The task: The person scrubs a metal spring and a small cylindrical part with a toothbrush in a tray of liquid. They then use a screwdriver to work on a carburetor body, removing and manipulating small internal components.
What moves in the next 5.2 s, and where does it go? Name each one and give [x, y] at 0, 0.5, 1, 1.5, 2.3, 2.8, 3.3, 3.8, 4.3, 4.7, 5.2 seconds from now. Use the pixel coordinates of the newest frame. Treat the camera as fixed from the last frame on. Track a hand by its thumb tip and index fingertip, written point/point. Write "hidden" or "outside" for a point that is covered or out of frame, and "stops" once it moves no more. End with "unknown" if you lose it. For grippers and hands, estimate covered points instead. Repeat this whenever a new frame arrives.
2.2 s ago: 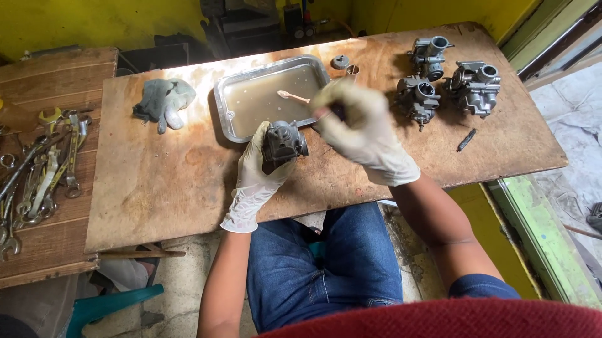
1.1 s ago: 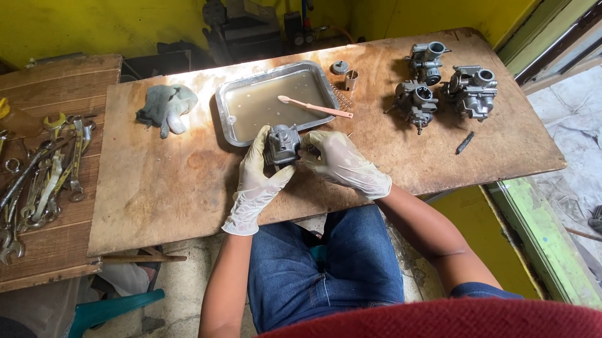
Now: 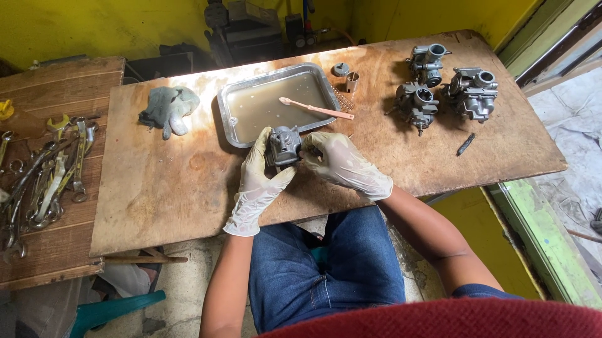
purple-handled screwdriver: hidden hidden hidden hidden [327, 117] [307, 103] [306, 108] [292, 110] [305, 112] [301, 107] [307, 104]
right hand: [306, 159]/[308, 154] [306, 158]/[307, 152] [304, 158]/[308, 153] [308, 145]/[308, 145] [336, 89]/[324, 98] [286, 95]/[288, 67] [287, 125]/[302, 60] [280, 133]/[290, 114] [284, 132]/[290, 115] [288, 128]/[289, 113] [294, 124]/[292, 95]

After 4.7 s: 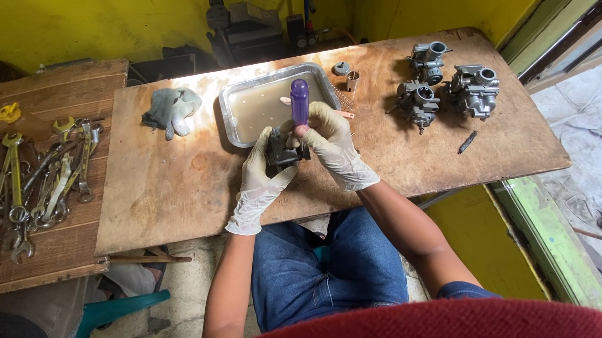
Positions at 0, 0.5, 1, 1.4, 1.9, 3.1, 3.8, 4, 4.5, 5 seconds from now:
purple-handled screwdriver: [300, 106] [306, 103] [303, 105] [304, 103] [307, 104] [319, 139] [303, 153] [303, 153] [332, 92] [324, 97]
right hand: [288, 127]/[288, 112] [294, 123]/[292, 94] [287, 129]/[292, 110] [285, 127]/[288, 108] [295, 123]/[286, 109] [308, 144]/[309, 131] [306, 158]/[303, 150] [306, 157]/[304, 149] [310, 115]/[305, 100] [292, 123]/[291, 103]

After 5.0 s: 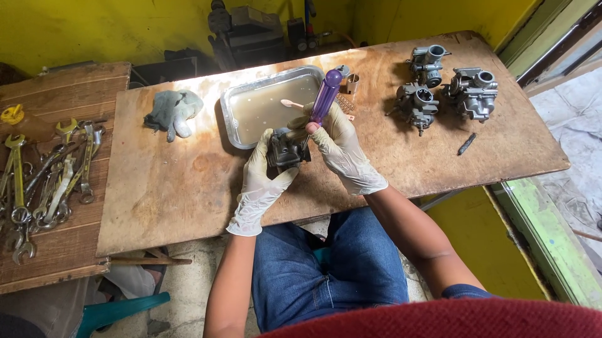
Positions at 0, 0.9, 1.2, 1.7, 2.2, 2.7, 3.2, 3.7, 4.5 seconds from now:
purple-handled screwdriver: [325, 99] [321, 104] [323, 103] [309, 110] [305, 109] [307, 109] [302, 110] [308, 108] [322, 136]
right hand: [293, 125]/[292, 105] [302, 130]/[339, 69] [311, 108]/[340, 73] [297, 94]/[293, 73] [291, 114]/[298, 85] [294, 94]/[289, 72] [295, 104]/[292, 72] [294, 109]/[294, 83] [313, 149]/[306, 142]

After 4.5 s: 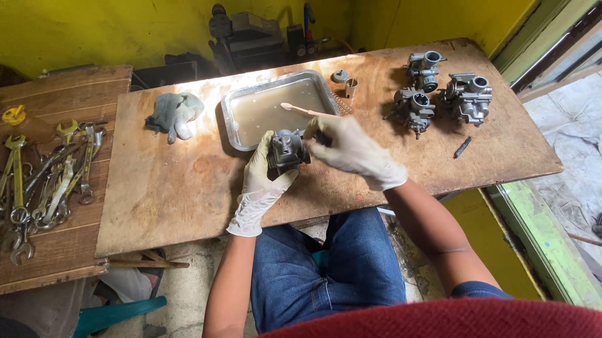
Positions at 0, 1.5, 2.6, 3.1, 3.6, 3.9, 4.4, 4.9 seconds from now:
purple-handled screwdriver: [323, 138] [334, 120] [307, 115] [305, 112] [303, 117] stops
right hand: [314, 150]/[307, 144] [344, 96]/[332, 105] [294, 103]/[285, 83] [298, 90]/[300, 64] [303, 103]/[289, 78] [303, 101]/[288, 86] [305, 97]/[293, 79] [287, 112]/[289, 80]

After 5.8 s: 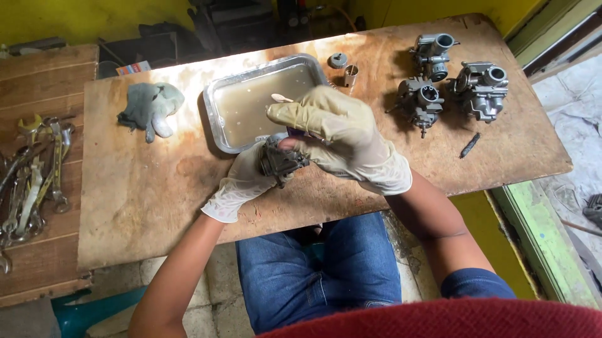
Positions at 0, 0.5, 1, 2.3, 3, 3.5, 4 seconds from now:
purple-handled screwdriver: [295, 132] [302, 135] [309, 137] [304, 129] hidden hidden hidden
left hand: [289, 171]/[288, 145] [295, 168]/[280, 150] [285, 171]/[280, 144] [295, 176]/[281, 151] [294, 169]/[275, 151] [287, 163]/[278, 149] [288, 176]/[274, 143]
right hand: [279, 141]/[279, 110] [292, 144]/[277, 125] [306, 136]/[296, 113] [303, 139]/[291, 109] [307, 158]/[305, 147] [299, 160]/[300, 159] [295, 172]/[299, 148]

